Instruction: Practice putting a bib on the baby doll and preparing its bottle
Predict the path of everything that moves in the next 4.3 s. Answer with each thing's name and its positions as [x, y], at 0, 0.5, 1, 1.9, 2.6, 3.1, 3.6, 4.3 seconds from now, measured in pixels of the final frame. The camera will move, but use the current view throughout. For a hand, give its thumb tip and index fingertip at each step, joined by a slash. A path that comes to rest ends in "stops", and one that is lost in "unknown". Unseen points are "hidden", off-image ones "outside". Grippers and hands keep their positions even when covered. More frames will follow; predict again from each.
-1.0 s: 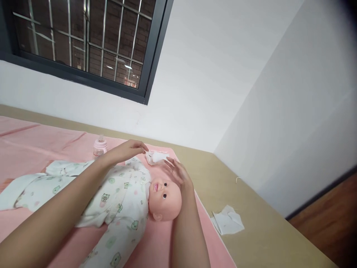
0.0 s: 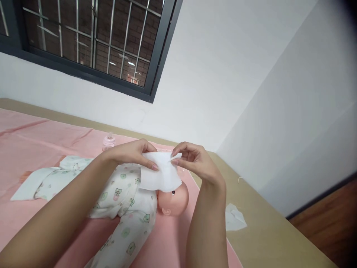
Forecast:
white wipe: [161, 172] [154, 162] [155, 189] [155, 186] [158, 181] [160, 180] [159, 184] [158, 179]
left hand: [160, 170]/[156, 169] [162, 156]/[161, 154] [164, 186]/[157, 179] [160, 179]/[155, 175] [157, 174]/[155, 172] [160, 175]/[157, 175] [161, 180]/[158, 179] [156, 173]/[156, 173]
right hand: [173, 161]/[173, 157] [181, 143]/[178, 146] [169, 165]/[168, 165] stops

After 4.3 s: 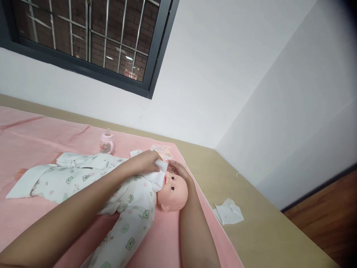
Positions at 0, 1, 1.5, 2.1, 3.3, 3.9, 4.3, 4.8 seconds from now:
white wipe: [157, 176] [154, 187] [154, 187] [156, 180] [160, 180] [157, 166] [154, 154] [151, 154]
left hand: [155, 169]/[155, 170] [161, 182]/[157, 177] [161, 182]/[156, 176] [158, 172]/[157, 171] [163, 173]/[158, 171] [161, 158]/[159, 160] [158, 148]/[158, 149] [156, 149]/[156, 146]
right hand: [170, 161]/[169, 162] [170, 161]/[170, 162] [170, 161]/[169, 161] [170, 162]/[169, 162] [169, 162]/[168, 161] [170, 156]/[169, 154] [164, 147]/[159, 142] [160, 149]/[159, 147]

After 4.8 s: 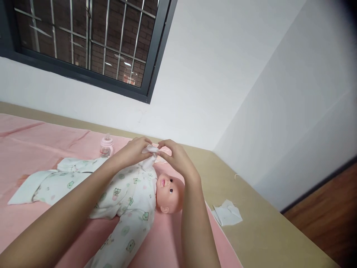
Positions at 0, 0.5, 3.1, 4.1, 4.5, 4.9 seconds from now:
white wipe: [150, 157] [167, 153] [161, 155] hidden hidden hidden
baby bottle with pink handles: [107, 147] [107, 147] hidden [155, 153] [148, 152] [140, 156]
clear bottle cap: hidden [179, 170] [180, 156] [171, 149] [167, 150] [164, 154]
left hand: [154, 152]/[154, 149] [132, 138]/[132, 137] unknown
right hand: [158, 152]/[157, 150] [177, 146]/[179, 148] [178, 155]/[180, 154] [167, 150]/[167, 139] [166, 152]/[166, 140] [162, 160]/[164, 146]

